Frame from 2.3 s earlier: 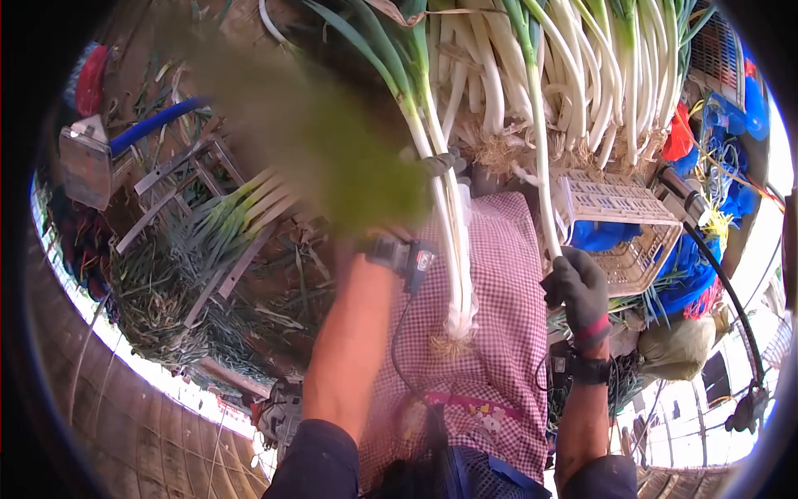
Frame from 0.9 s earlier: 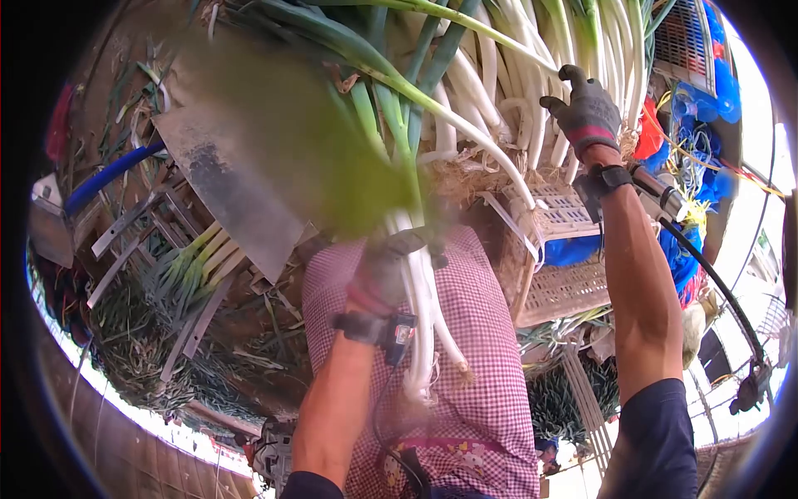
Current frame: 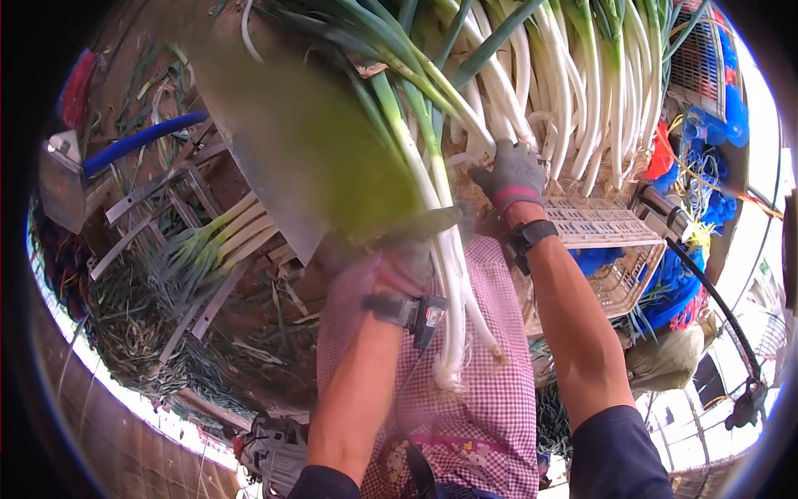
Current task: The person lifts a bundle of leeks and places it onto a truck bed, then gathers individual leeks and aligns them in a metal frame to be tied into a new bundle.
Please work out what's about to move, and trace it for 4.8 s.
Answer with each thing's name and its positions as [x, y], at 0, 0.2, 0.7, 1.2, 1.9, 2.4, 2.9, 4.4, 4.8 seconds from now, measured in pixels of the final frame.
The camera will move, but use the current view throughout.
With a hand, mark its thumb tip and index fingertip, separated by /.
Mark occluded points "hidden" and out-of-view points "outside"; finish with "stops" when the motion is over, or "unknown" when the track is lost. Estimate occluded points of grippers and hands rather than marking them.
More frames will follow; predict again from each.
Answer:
bunch of leeks: [426, 193] [417, 192] [440, 218] [352, 470] [115, 470] [162, 260] [200, 210] hidden hidden
bunch of leeks: hidden hidden hidden hidden hidden hidden hidden [485, 32] [447, 18]
left hand: [452, 216]/[460, 209] [445, 218]/[456, 212] [462, 266]/[463, 240] [278, 401]/[468, 315] unknown
right hand: [483, 165]/[500, 151] [481, 157]/[499, 148] [433, 363]/[455, 319] outside outside [208, 226]/[210, 194] [256, 193]/[259, 170] [478, 113]/[500, 95] [435, 114]/[467, 87]

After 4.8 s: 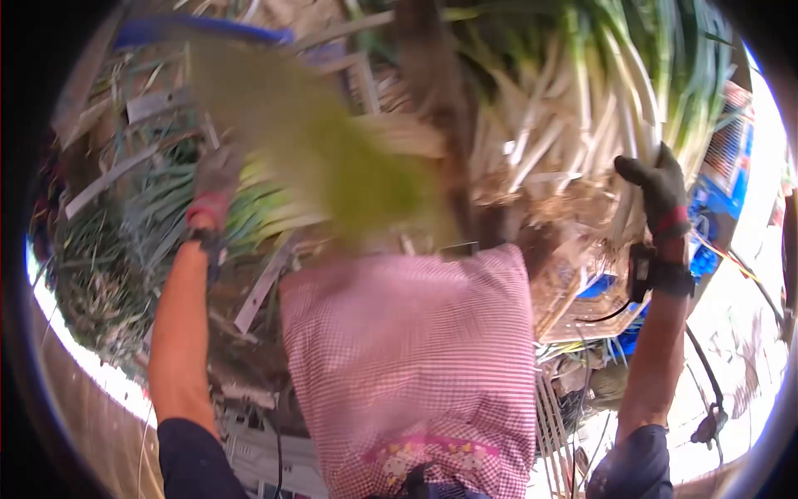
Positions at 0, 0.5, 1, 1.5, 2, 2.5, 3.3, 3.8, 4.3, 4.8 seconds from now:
bunch of leeks: [642, 87] [652, 164] [590, 176] [576, 200] [553, 203] [554, 205] [504, 191] [500, 188] [509, 187] [494, 176]
strip of leek skin: hidden hidden hidden hidden hidden [592, 226] [595, 323] hidden hidden hidden
left hand: [241, 148]/[238, 143] [559, 259]/[555, 236] [577, 251]/[571, 242] [571, 256]/[563, 261] [539, 256]/[533, 254] [551, 267]/[547, 257] [519, 270]/[509, 264] [524, 276]/[506, 251] [541, 279]/[526, 251] [530, 272]/[505, 253]
right hand: [621, 157]/[630, 141] [599, 307]/[597, 264] [627, 279]/[625, 266] [579, 307]/[590, 284] [569, 285]/[559, 288] [619, 248]/[608, 250] [601, 353]/[601, 348] [496, 219]/[505, 217] [516, 206]/[514, 204] [581, 229]/[572, 230]

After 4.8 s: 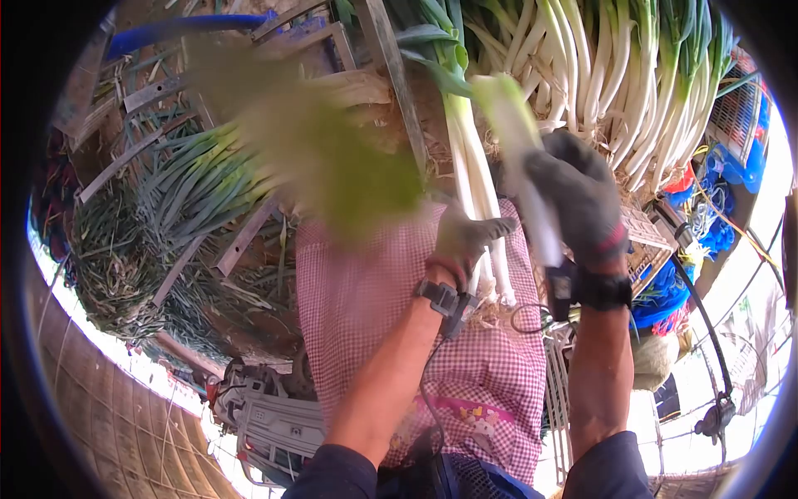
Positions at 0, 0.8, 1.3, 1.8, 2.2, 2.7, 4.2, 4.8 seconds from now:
bunch of leeks: [459, 119] [475, 111] [502, 116] [646, 256] [103, 336] [209, 120] hidden hidden
bunch of leeks: hidden hidden hidden hidden hidden hidden [579, 29] [605, 44]
left hand: [509, 217]/[486, 201] [525, 206]/[512, 206] [527, 184]/[535, 190] [636, 96]/[643, 55] unknown
right hand: [534, 157]/[531, 161] [495, 265]/[524, 220] [536, 330]/[550, 259] [602, 427]/[625, 381] [456, 284]/[437, 207] [344, 59]/[340, 45] [563, 52]/[595, 35] [591, 84]/[599, 77]

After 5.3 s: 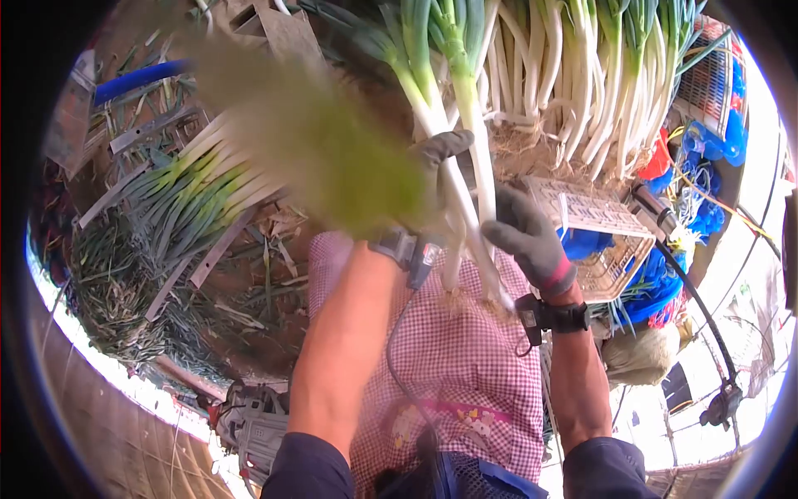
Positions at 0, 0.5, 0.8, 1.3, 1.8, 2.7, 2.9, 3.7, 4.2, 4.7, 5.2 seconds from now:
bunch of leeks: [446, 106] [446, 117] [450, 126] [437, 128] [424, 94] [554, 231] [625, 270] [130, 230] [204, 125] [217, 113] [223, 109]
left hand: [460, 138]/[474, 142] [447, 167]/[464, 159] [456, 172]/[461, 177] [446, 282]/[436, 273] [445, 392]/[449, 388] [514, 130]/[566, 122] [513, 111]/[577, 96] [96, 284]/[99, 248] [179, 131]/[174, 127] [184, 117]/[180, 111] [186, 121]/[180, 114]
right hand: [486, 223]/[483, 183] [486, 216]/[481, 203] [451, 227]/[449, 214] [427, 208]/[435, 202] [415, 179]/[427, 171] [533, 438]/[567, 370] [556, 456]/[605, 398] [171, 191]/[156, 163] [248, 101]/[230, 80] [218, 86]/[232, 80] [286, 7]/[295, 6]

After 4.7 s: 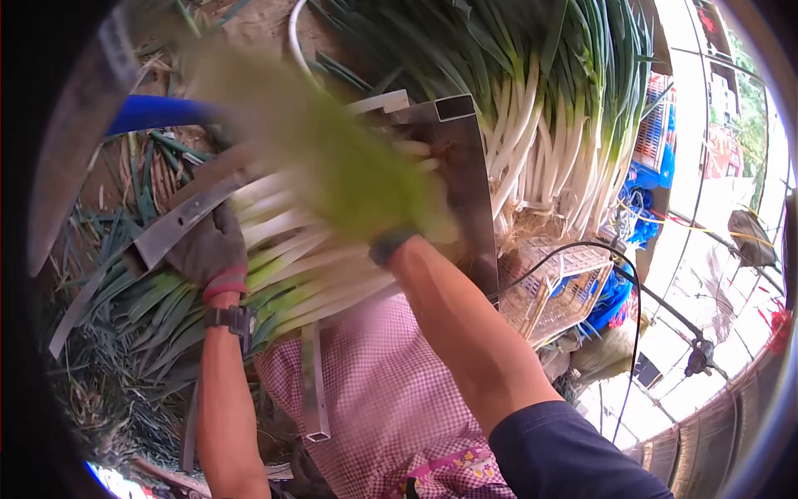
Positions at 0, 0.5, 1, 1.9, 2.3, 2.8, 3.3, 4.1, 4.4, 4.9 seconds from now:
bunch of leeks: hidden [543, 122] [516, 107] [512, 134] [506, 131] [522, 143] [571, 227] [564, 223] [556, 220] [544, 221]
long outer leek leaf: hidden hidden hidden hidden hidden hidden hidden [498, 319] [377, 449] hidden
left hand: [219, 199]/[204, 187] [217, 204]/[201, 191] [211, 206]/[196, 193] [211, 204]/[194, 193] [209, 205]/[192, 193] [215, 204]/[200, 192] [507, 402]/[495, 379] [507, 387]/[500, 378] outside [456, 270]/[445, 269]
right hand: [310, 169]/[325, 163] [541, 145]/[525, 136] [499, 135]/[512, 142] [483, 208]/[491, 205] [470, 190]/[495, 189] [497, 206]/[493, 205] [557, 340]/[550, 326] [560, 323]/[551, 320] [554, 315]/[543, 309] [543, 308]/[532, 303]

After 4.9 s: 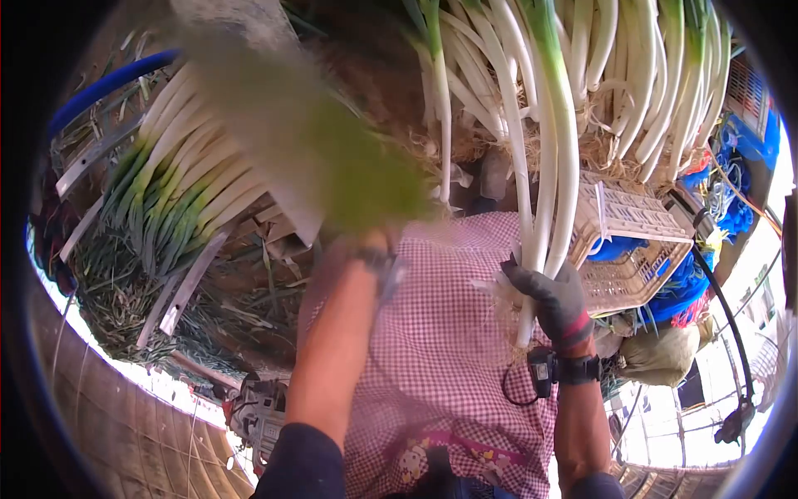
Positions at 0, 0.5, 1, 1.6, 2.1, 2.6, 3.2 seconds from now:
bunch of leeks: [539, 106] [521, 122] [528, 90] [686, 381] [87, 412] [178, 239] [227, 189]
left hand: [423, 183]/[416, 183] [492, 203]/[495, 200] [539, 271]/[531, 279] unknown
right hand: [517, 273]/[511, 258] [519, 262]/[515, 257] [510, 327]/[507, 295] outside outside [259, 197]/[266, 162] [457, 370]/[478, 350]

